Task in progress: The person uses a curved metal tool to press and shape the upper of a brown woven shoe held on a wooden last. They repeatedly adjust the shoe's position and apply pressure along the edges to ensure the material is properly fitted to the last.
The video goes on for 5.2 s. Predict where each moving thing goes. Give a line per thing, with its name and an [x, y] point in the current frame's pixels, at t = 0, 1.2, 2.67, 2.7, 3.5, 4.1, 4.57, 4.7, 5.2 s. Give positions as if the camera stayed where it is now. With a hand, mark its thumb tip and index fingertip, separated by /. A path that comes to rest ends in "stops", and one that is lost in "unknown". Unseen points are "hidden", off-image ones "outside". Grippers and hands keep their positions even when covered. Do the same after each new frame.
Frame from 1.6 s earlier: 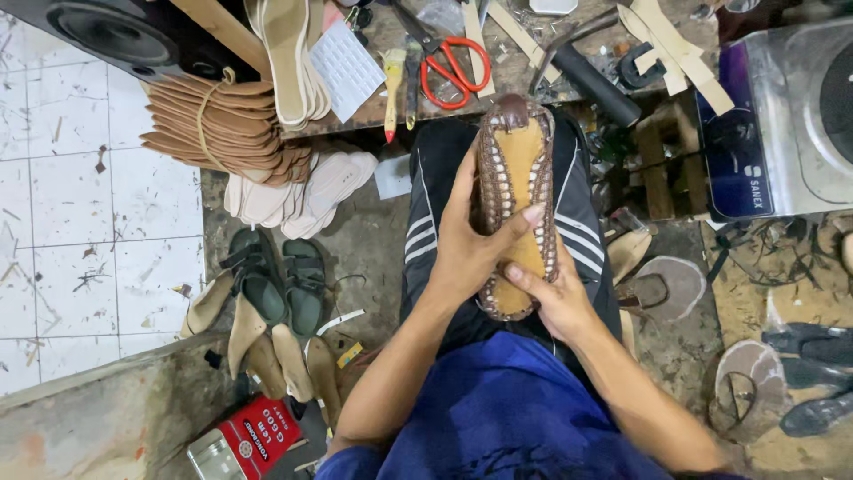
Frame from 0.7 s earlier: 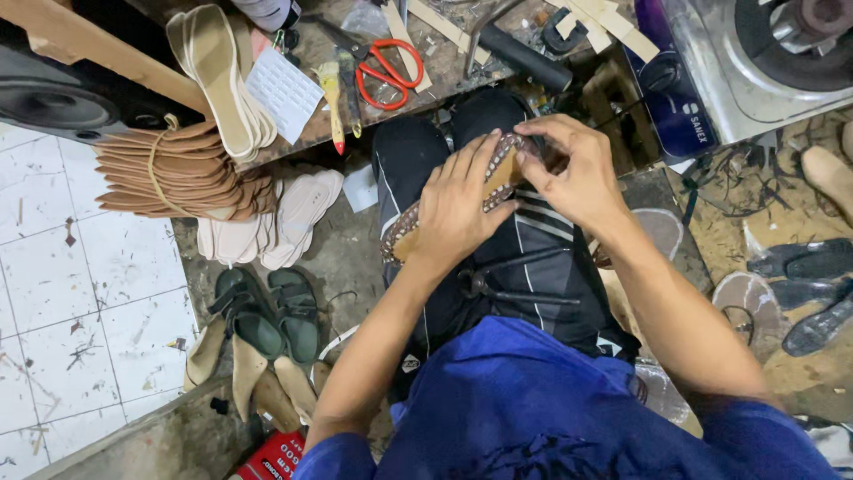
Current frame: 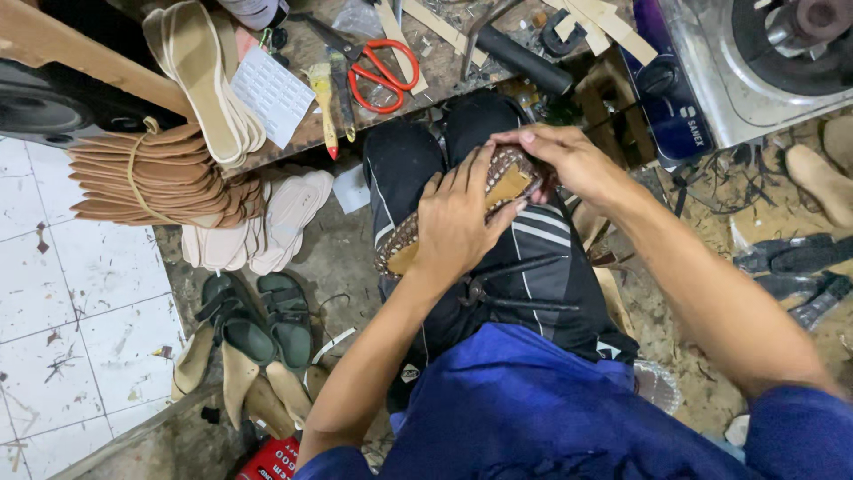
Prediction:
brown woven shoe on a wooden last: [462, 209] [444, 209] [441, 198] [443, 201] [439, 199] [439, 196] [448, 194] [443, 174] [402, 133]
curved metal hammer with black handle: [517, 56] [517, 56] [553, 167] [576, 164] [540, 156] [530, 183] [511, 58] stops
left hand: [513, 209]/[485, 148] [493, 209]/[467, 161] [488, 187]/[452, 140] [488, 187]/[452, 141] [483, 179]/[449, 142] [476, 182]/[446, 156] [476, 154]/[452, 99] [437, 137]/[401, 90] [432, 172]/[339, 79]
right hand: [525, 135]/[495, 139] [482, 163]/[461, 148] [528, 179]/[540, 155] [530, 175]/[537, 153] [520, 181]/[523, 163] [508, 196]/[508, 188] [500, 65]/[516, 42] [495, 63]/[509, 38] [494, 212]/[489, 198]

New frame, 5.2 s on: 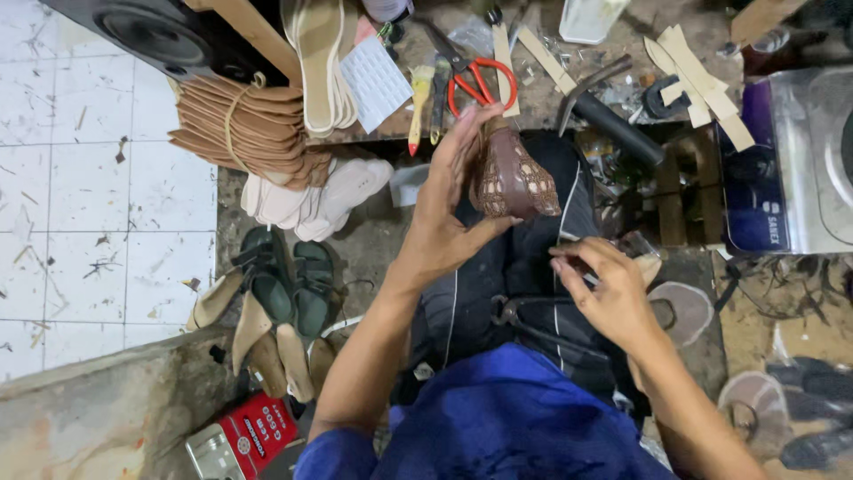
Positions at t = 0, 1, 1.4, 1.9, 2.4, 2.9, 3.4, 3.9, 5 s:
brown woven shoe on a wooden last: [510, 177] [479, 187] [496, 191] [455, 151] [489, 183] [516, 197] [514, 195] [514, 193] [498, 198]
black metal pincers: [540, 324] [538, 246] [542, 228] [515, 184] [588, 64] stops
left hand: [523, 218]/[472, 114] [479, 207]/[439, 135] [491, 210]/[468, 153] [421, 137]/[399, 98] [419, 173]/[395, 142] [453, 174]/[455, 157] [445, 171]/[445, 140] [457, 176]/[443, 150] [505, 238]/[459, 158]
right hand: [558, 268]/[556, 253] [534, 274]/[541, 262] [537, 259]/[550, 243] [512, 190]/[532, 173] [530, 114]/[539, 87] [487, 222]/[493, 162] [481, 220]/[490, 159] [471, 195]/[473, 160] [563, 173]/[558, 145]

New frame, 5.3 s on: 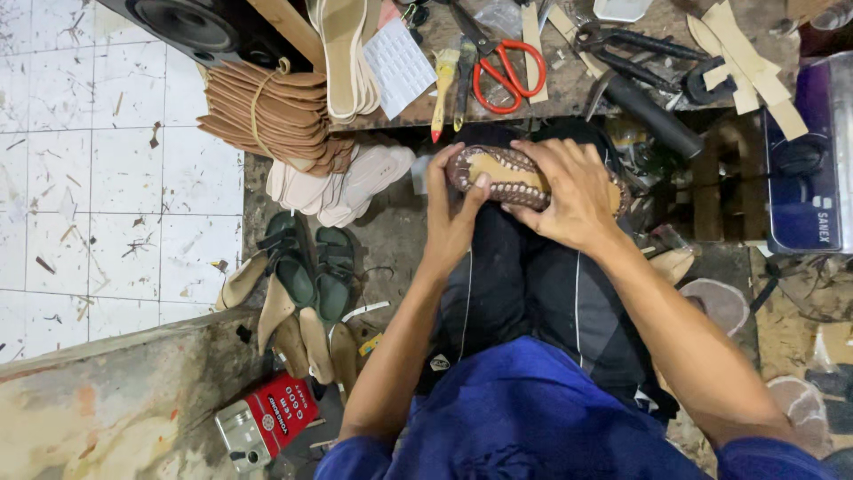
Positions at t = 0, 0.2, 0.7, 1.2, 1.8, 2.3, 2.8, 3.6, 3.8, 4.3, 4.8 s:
brown woven shoe on a wooden last: [536, 180] [533, 189] [541, 181] [541, 184] [536, 183] [539, 185] [542, 191] [547, 174] [547, 174] [551, 176] [561, 173]
curved metal hammer with black handle: [646, 112] [646, 112] [646, 112] [646, 112] [646, 112] [646, 112] [646, 112] [646, 112] [637, 100] [662, 158] [634, 264]
left hand: [486, 175]/[461, 140] [440, 158]/[475, 157] [459, 158]/[478, 146] [461, 171]/[479, 152] [468, 157]/[495, 155] [478, 173]/[500, 162] [481, 185]/[502, 165] [490, 154]/[503, 140] [512, 202]/[471, 153] [515, 199]/[483, 157] [523, 199]/[486, 160]
right hand: [505, 210]/[512, 140] [504, 215]/[506, 156] [508, 212]/[504, 150] [507, 214]/[500, 157] [505, 213]/[498, 145] [513, 215]/[503, 131] [516, 217]/[499, 139] [629, 84]/[636, 70] [647, 111]/[659, 92] [618, 206]/[625, 180] [556, 245]/[568, 223]

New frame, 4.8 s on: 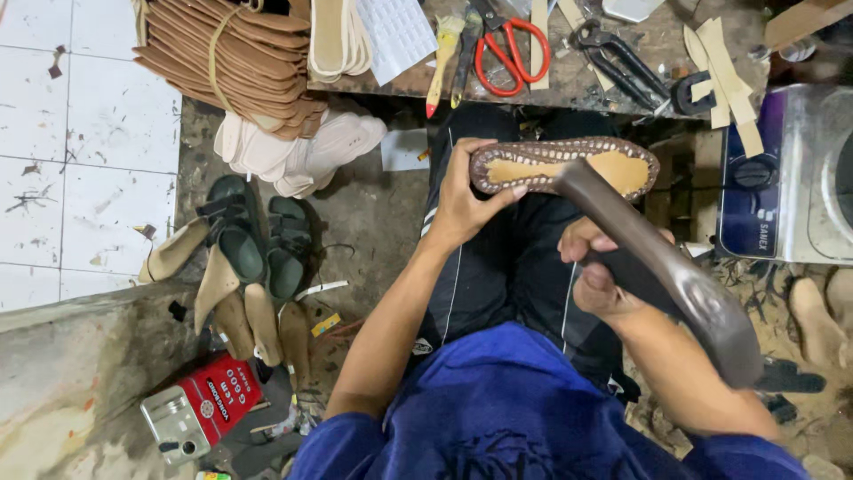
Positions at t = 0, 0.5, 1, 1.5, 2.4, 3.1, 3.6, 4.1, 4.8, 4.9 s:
brown woven shoe on a wooden last: [562, 168] [566, 168] [563, 172] [561, 168] [553, 173] [551, 212] [559, 257] [547, 263] [536, 194] [535, 193]
curved metal hammer with black handle: [646, 267] [552, 210] [601, 244] [568, 216] [578, 228] [585, 368] [585, 358] stops
left hand: [519, 191]/[488, 146] [519, 191]/[494, 145] [516, 189]/[489, 145] [512, 191]/[488, 145] [506, 191]/[479, 148] [497, 241]/[483, 203] [540, 299]/[592, 241] [564, 318]/[545, 248] [450, 179]/[447, 155] [449, 179]/[446, 156]
right hand: [568, 242]/[578, 221] [525, 226]/[534, 203] [550, 229]/[550, 227] [543, 231]/[548, 226] [553, 232]/[563, 225] [624, 336]/[625, 332] [560, 285]/[600, 220] [547, 275]/[563, 211] [731, 115]/[747, 94] [738, 106]/[750, 90]

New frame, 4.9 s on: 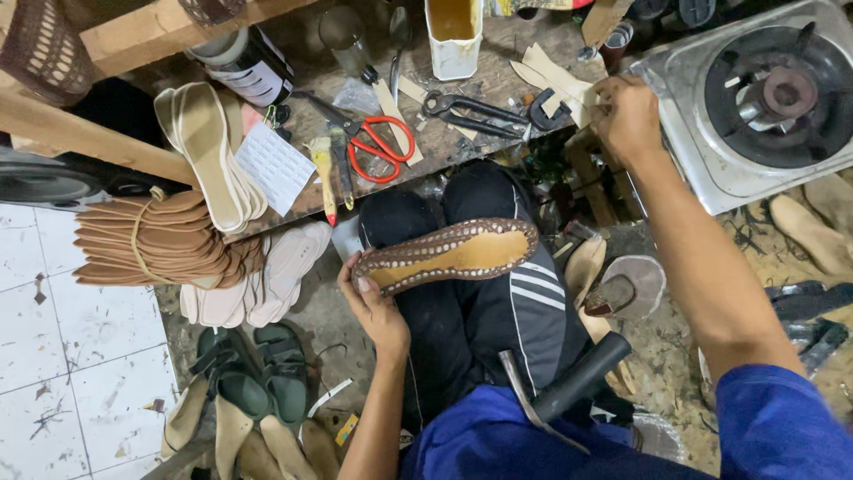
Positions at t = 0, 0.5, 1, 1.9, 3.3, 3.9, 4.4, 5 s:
brown woven shoe on a wooden last: [446, 255] [446, 255] [446, 233] [444, 230] [451, 208] stops
curved metal hammer with black handle: [577, 381] [577, 381] [577, 381] [577, 381] [549, 330] [553, 271] [555, 250] [558, 258]
flat beige strip: [562, 80] [589, 47] [567, 117] [444, 229] [450, 207] stops
left hand: [361, 279]/[356, 256] [361, 280]/[355, 256] [356, 248]/[353, 229] [383, 238]/[373, 220] [390, 220]/[373, 205] [387, 220]/[372, 204] [386, 219]/[369, 204] [417, 236]/[370, 203]
right hand: [592, 104]/[594, 88] [589, 83]/[587, 75] [610, 141]/[593, 134] [474, 220]/[474, 213] [487, 314]/[496, 283] [508, 269]/[510, 255] [529, 258]/[535, 260] [530, 252]/[547, 238]

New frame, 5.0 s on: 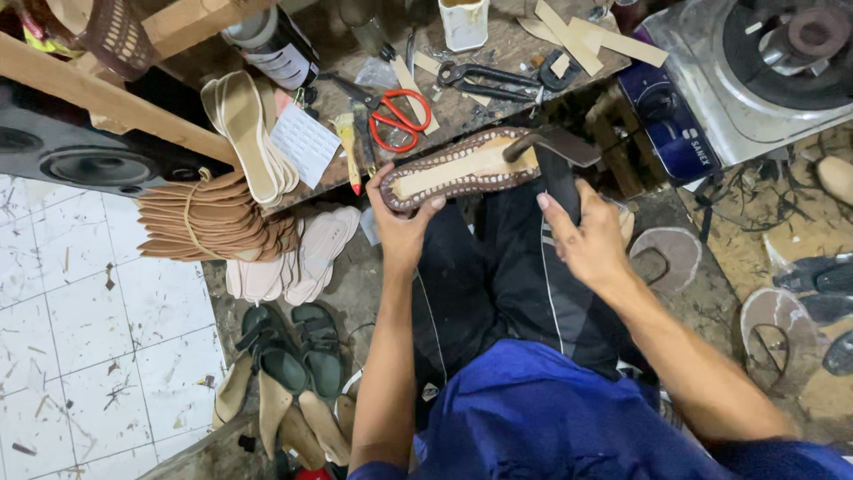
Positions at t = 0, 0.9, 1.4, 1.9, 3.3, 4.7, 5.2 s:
brown woven shoe on a wooden last: [467, 167] [477, 162] [473, 162] [488, 133] [449, 227] outside outside
curved metal hammer with black handle: [560, 180] [426, 217] [470, 265] [582, 371] [582, 371] hidden hidden
flat beige strip: [464, 167] [470, 162] [460, 165] [460, 132] hidden hidden hidden
left hand: [437, 197]/[393, 168] [439, 199]/[396, 162] [443, 202]/[395, 165] [466, 188]/[429, 125] [357, 187]/[420, 142] outside outside
right hand: [543, 198]/[561, 189] [453, 236]/[468, 215] [501, 272]/[513, 259] [626, 252]/[619, 255] [493, 312]/[503, 248] [535, 217]/[529, 209] [510, 225]/[504, 218]

